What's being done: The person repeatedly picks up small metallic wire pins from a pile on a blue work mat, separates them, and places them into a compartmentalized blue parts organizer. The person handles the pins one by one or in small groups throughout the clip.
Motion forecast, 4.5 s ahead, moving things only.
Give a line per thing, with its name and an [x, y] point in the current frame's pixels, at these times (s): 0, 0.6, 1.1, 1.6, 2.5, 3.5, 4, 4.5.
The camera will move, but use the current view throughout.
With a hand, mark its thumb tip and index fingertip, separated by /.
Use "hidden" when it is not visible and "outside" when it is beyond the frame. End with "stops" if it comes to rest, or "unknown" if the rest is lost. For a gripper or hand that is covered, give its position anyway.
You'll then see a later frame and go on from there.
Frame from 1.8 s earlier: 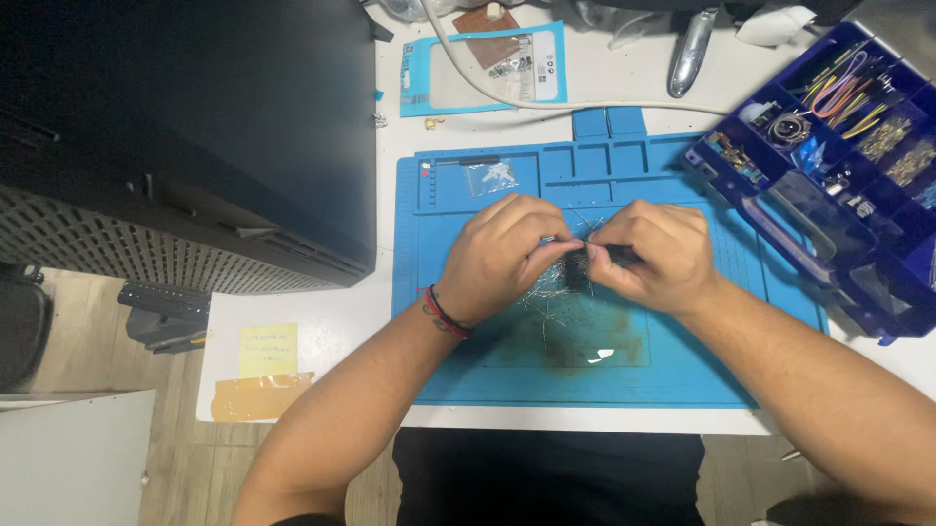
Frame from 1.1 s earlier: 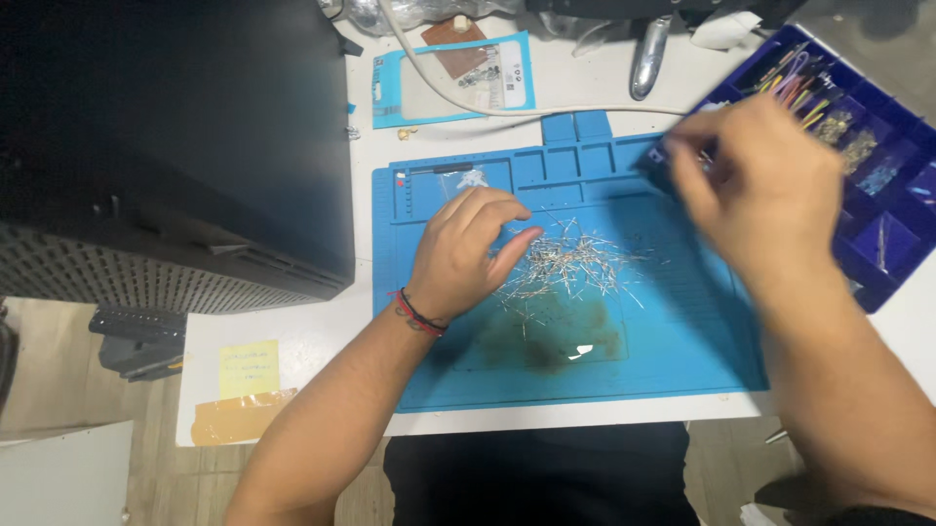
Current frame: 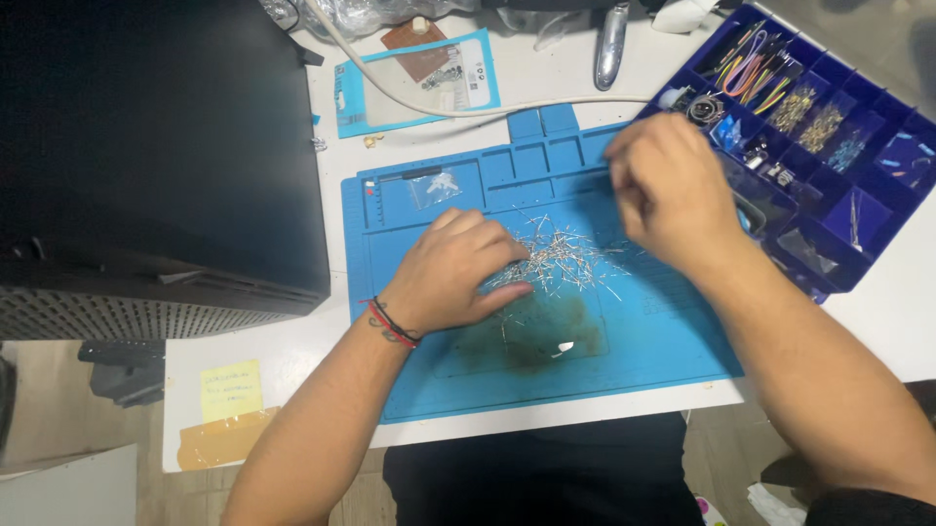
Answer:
left hand: [531, 284]/[523, 256] [475, 282]/[517, 240] [509, 260]/[492, 261] [523, 257]/[518, 252] [522, 251]/[522, 247] [518, 251]/[520, 235] [523, 255]/[526, 245] [517, 248]/[522, 241]
right hand: [623, 167]/[626, 186] [555, 247]/[543, 230] [534, 283]/[525, 235] [534, 252]/[541, 248] [537, 244]/[541, 242] [543, 238]/[546, 237] stops

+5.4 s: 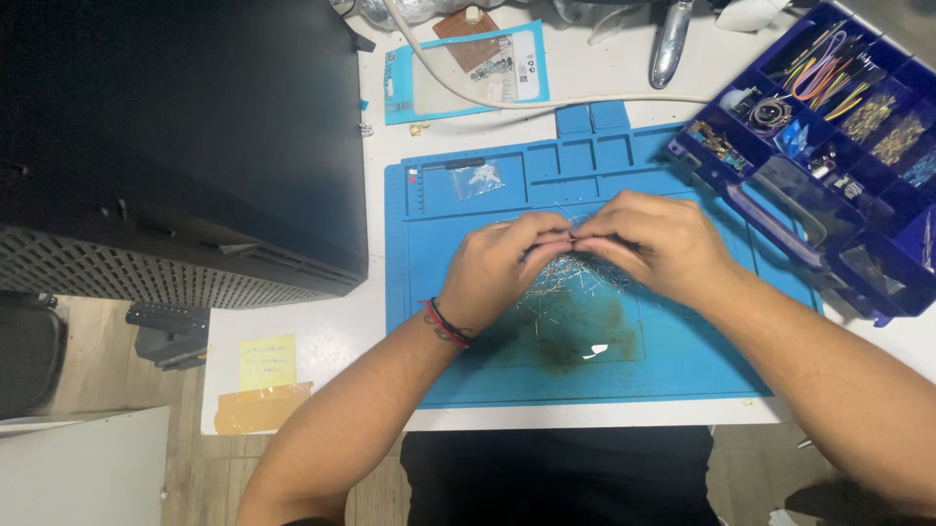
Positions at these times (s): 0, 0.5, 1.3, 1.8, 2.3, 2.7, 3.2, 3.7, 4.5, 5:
thin metal wire pin: [572, 238] [574, 238] [607, 210] hidden hidden hidden hidden hidden hidden hidden
left hand: [565, 245]/[568, 224] [567, 246]/[568, 227] [560, 244]/[558, 224] [565, 240]/[555, 235] [563, 241]/[557, 232] [564, 238]/[555, 231] [561, 236]/[551, 230] [522, 268]/[558, 248] [543, 251]/[543, 231] [561, 244]/[564, 235]
right hand: [579, 233]/[576, 236] [576, 237]/[574, 241] [620, 201]/[616, 211] outside [920, 110]/[911, 48] [916, 124]/[904, 62] outside [667, 207]/[659, 179] [577, 241]/[580, 239] [575, 245]/[567, 239]

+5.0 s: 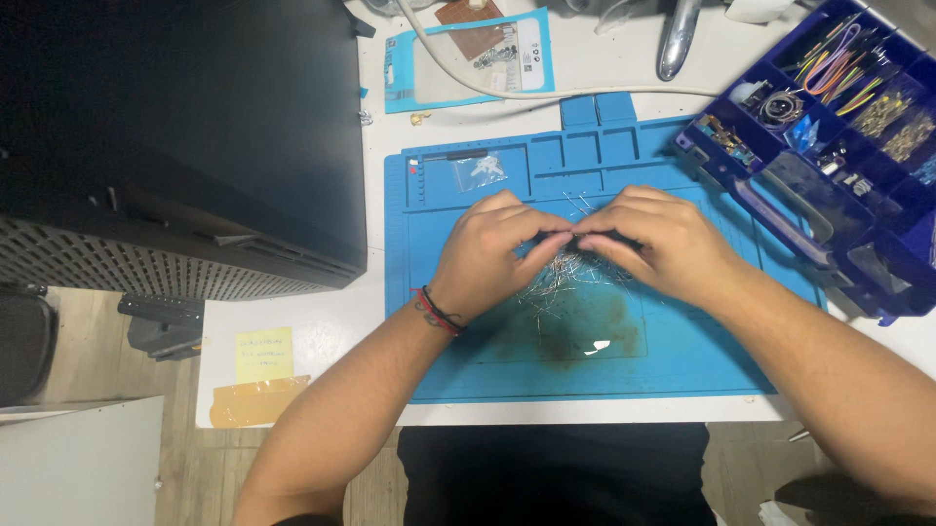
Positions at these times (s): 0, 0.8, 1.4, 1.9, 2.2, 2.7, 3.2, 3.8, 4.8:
thin metal wire pin: [575, 234] [577, 238] [577, 210] [584, 235] [588, 237] [589, 235] [591, 243] [589, 242] [586, 248]
left hand: [565, 237]/[568, 228] [566, 239]/[566, 235] [557, 216]/[559, 207] [574, 234]/[571, 227] [582, 242]/[580, 235] [579, 241]/[583, 237] [581, 247]/[585, 243] [586, 250]/[585, 243] [577, 254]/[578, 251]
right hand: [580, 239]/[571, 232] [580, 241]/[579, 229] [608, 202]/[603, 195] [579, 236]/[587, 222] [592, 237]/[595, 237] [594, 233]/[596, 231] [596, 236]/[598, 237] [597, 231]/[595, 236] [587, 241]/[590, 244]

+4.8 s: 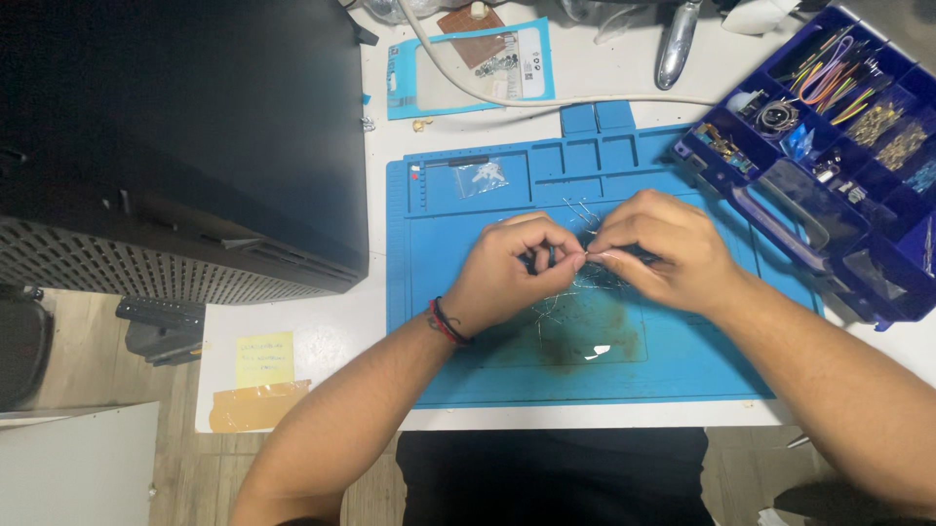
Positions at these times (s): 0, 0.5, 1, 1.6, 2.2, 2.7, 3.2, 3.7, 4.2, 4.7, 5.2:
thin metal wire pin: [586, 254] [585, 256] [588, 256] [580, 228] [589, 231] [584, 249] [588, 235] [581, 239] [584, 236] [585, 244] [584, 245]
left hand: [578, 260]/[579, 256] [575, 262]/[576, 259] [577, 261]/[579, 259] [565, 231]/[568, 222] [576, 238]/[582, 230] [579, 254]/[578, 248] [571, 236]/[572, 230] [577, 242]/[577, 232] stops
right hand: [588, 247]/[591, 250] [590, 250]/[592, 251] [591, 247]/[590, 251] [596, 231]/[586, 230] [602, 225]/[602, 202] [590, 244]/[594, 208] [599, 232]/[606, 232] [587, 237]/[589, 235] [589, 233]/[595, 231] [583, 240]/[594, 246] [587, 246]/[591, 244]

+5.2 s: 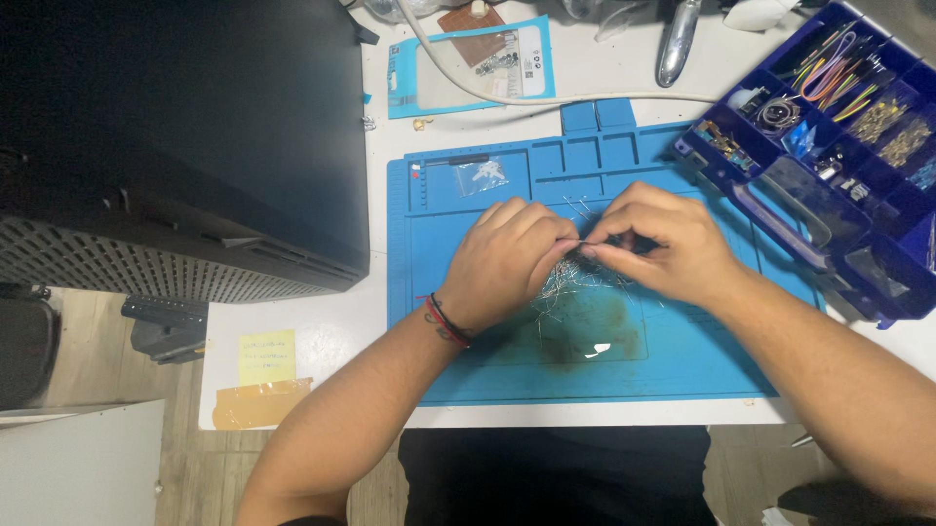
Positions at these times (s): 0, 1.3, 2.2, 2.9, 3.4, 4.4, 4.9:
left hand: [573, 242]/[572, 234] [568, 245]/[577, 238] [554, 223]/[561, 226] [519, 232]/[552, 212] [560, 251]/[561, 242] [576, 247]/[577, 243] [582, 256]/[580, 241]
right hand: [585, 244]/[590, 242] [584, 241]/[591, 242] outside [836, 96]/[839, 80] [592, 274]/[599, 247] [596, 244]/[603, 245] [595, 246]/[601, 246]

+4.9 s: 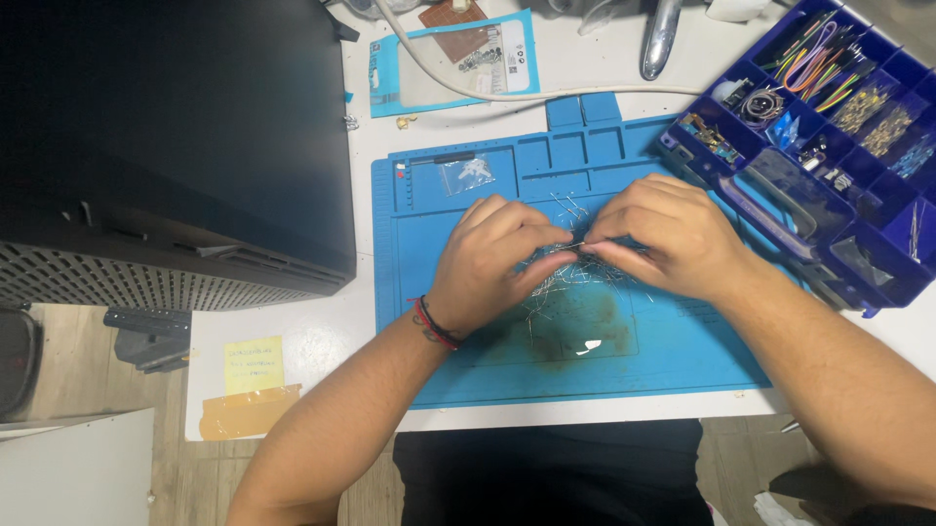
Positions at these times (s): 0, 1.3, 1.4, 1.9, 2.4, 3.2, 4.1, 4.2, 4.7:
thin metal wire pin: [576, 245] hidden hidden [921, 114] hidden hidden hidden hidden hidden
left hand: [569, 253]/[566, 238] [560, 236]/[551, 224] [565, 240]/[556, 230] [568, 241]/[560, 238] [560, 247]/[572, 242] [541, 247]/[547, 242] [557, 248]/[557, 239] stops
right hand: [582, 243]/[588, 243] [812, 99]/[790, 96] [924, 74]/[908, 59] outside [823, 104]/[845, 58] [564, 260]/[578, 253] [571, 244]/[578, 240] [575, 240]/[575, 236] [574, 230]/[579, 227]

